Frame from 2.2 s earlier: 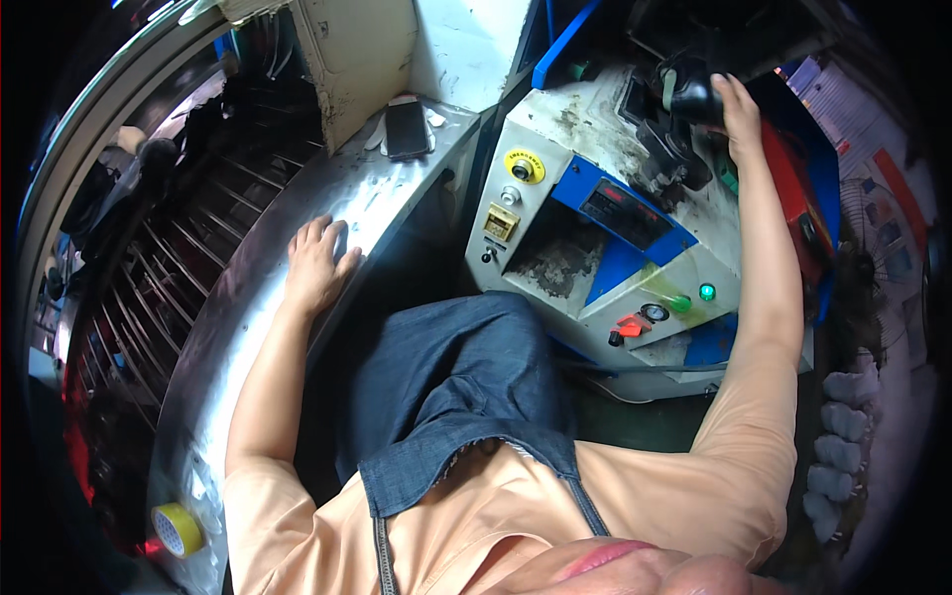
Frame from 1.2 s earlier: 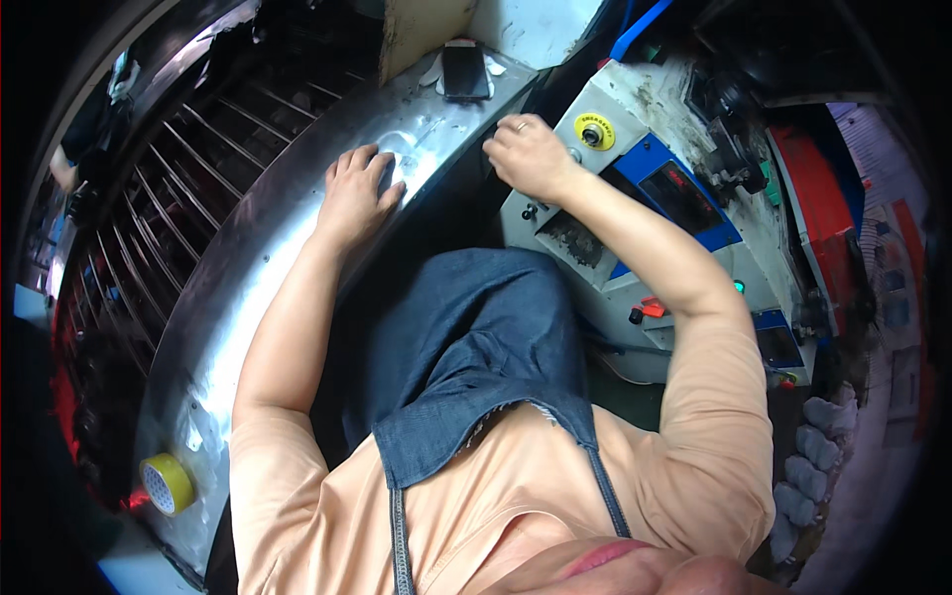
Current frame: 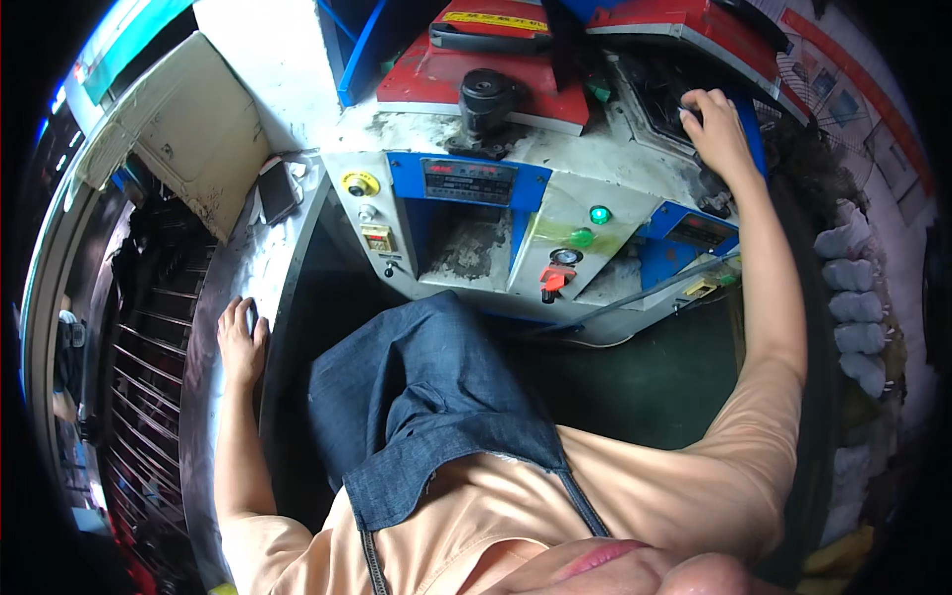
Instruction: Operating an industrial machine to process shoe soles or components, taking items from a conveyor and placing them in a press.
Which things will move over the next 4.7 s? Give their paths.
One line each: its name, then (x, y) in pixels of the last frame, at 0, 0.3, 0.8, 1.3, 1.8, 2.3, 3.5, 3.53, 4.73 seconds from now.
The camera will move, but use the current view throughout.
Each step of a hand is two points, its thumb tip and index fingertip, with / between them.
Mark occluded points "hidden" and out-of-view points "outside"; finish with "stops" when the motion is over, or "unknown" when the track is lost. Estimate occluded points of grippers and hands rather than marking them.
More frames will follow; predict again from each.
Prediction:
black leather shoe on green last: hidden (658, 90) (691, 87) (316, 263) (154, 503) (140, 531) (157, 546) stops
left hand: (260, 322)/(247, 300) (258, 331)/(244, 309) (261, 324)/(245, 302) (321, 339)/(337, 251) (130, 459)/(133, 454) (126, 469)/(119, 478) (211, 397)/(193, 388) stops
right hand: (685, 115)/(687, 99) (662, 92)/(684, 86) (731, 83)/(725, 88) (464, 241)/(416, 230) (345, 360)/(330, 354) (387, 329)/(376, 331) (387, 294)/(366, 288) (386, 295)/(366, 289) (380, 307)/(365, 303)

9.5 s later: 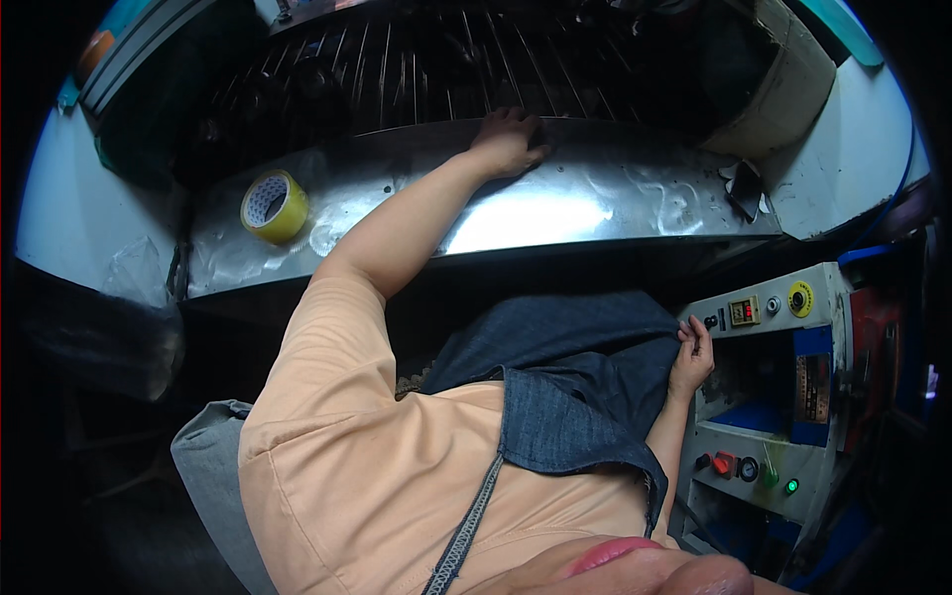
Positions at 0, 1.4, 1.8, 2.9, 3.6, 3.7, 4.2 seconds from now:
black leather shoe on green last: hidden (401, 39) (453, 59) (634, 172) (640, 271) (671, 300) (821, 491)
left hand: (547, 151)/(538, 120) (441, 22)/(414, 18) (445, 18)/(452, 6) (560, 194)/(614, 168) (616, 151)/(592, 134) (709, 180)/(692, 149) (839, 343)/(856, 312)
right hand: (692, 332)/(692, 316) (589, 197)/(592, 184) (614, 143)/(602, 140) (706, 192)/(683, 193) (707, 329)/(685, 308) (705, 369)/(678, 336) (776, 555)/(794, 513)

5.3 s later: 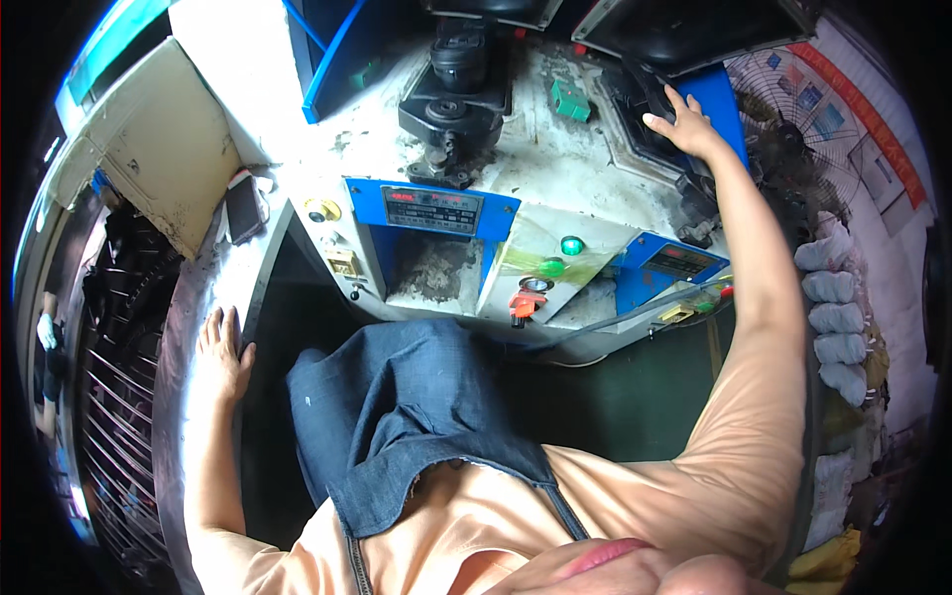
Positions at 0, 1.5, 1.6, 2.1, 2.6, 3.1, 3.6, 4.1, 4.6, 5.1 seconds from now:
black leather shoe on green last: (461, 54) (461, 54) (461, 54) (464, 57) (418, 55) (139, 449) (124, 545) hidden hidden hidden
left hand: (248, 349)/(229, 307) (261, 339)/(233, 304) (261, 339)/(234, 304) (259, 338)/(235, 305) (289, 323)/(256, 260) (132, 473)/(128, 455) (106, 502)/(106, 502) (137, 454)/(119, 444) (176, 429)/(157, 421) (178, 424)/(158, 417)
right hand: (653, 118)/(675, 85) (569, 131)/(577, 100) (500, 72)/(519, 42) (450, 50)/(486, 27) (553, 77)/(498, 60) (237, 416)/(224, 381) (345, 341)/(341, 335) (329, 344)/(326, 336) (336, 355)/(320, 348) (342, 350)/(323, 341)

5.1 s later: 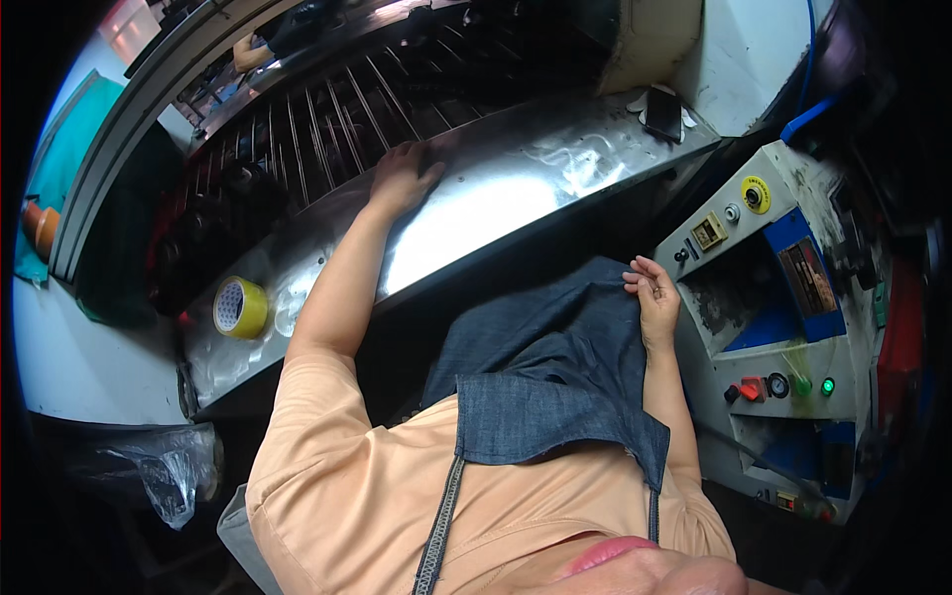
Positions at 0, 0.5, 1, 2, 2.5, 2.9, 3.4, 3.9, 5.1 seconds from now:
black leather shoe on green last: hidden hidden (297, 98) (584, 195) (829, 240) (873, 221) (861, 213) (863, 212) hidden
left hand: (440, 165)/(422, 141) (436, 155)/(416, 132) (332, 91)/(285, 119) (511, 237)/(595, 135) (665, 162)/(688, 111) (593, 175)/(593, 149) stops
right hand: (641, 278)/(637, 258) (636, 268)/(630, 248) (516, 201)/(515, 183) (697, 159)/(621, 150) (871, 354)/(862, 301) (879, 206)/(894, 199) (854, 204)/(873, 193) (686, 199)/(688, 194) (686, 364)/(689, 359)

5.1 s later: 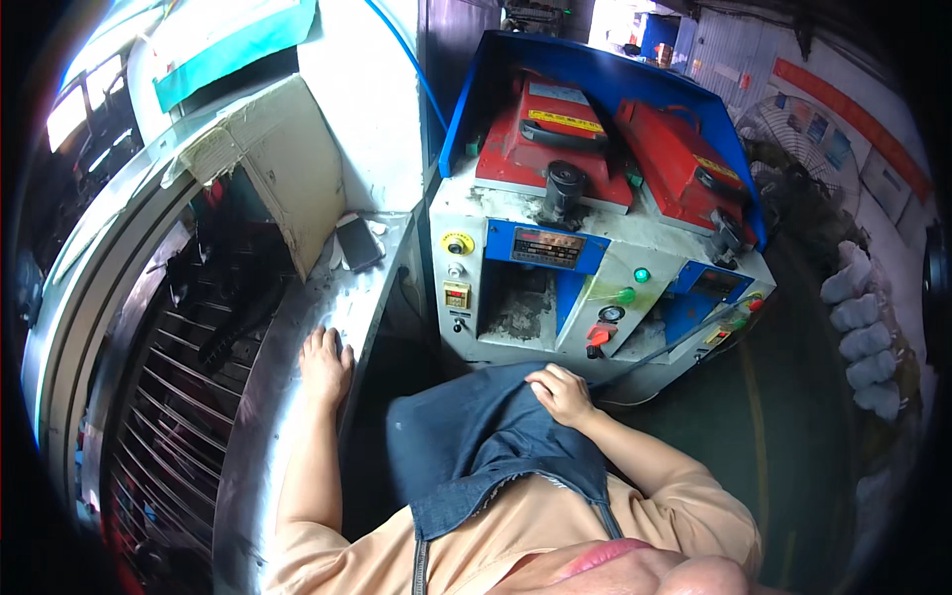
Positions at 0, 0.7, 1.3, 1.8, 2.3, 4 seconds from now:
left hand: (346, 346)/(331, 328) (331, 337)/(318, 322) (317, 328)/(308, 316) (306, 320)/(286, 317) (304, 325)/(290, 329) (320, 354)/(311, 360)
right hand: (535, 385)/(534, 381) (590, 403)/(592, 403) (590, 416)/(594, 412) (603, 422)/(603, 420) (607, 421)/(606, 419) (777, 183)/(752, 169)

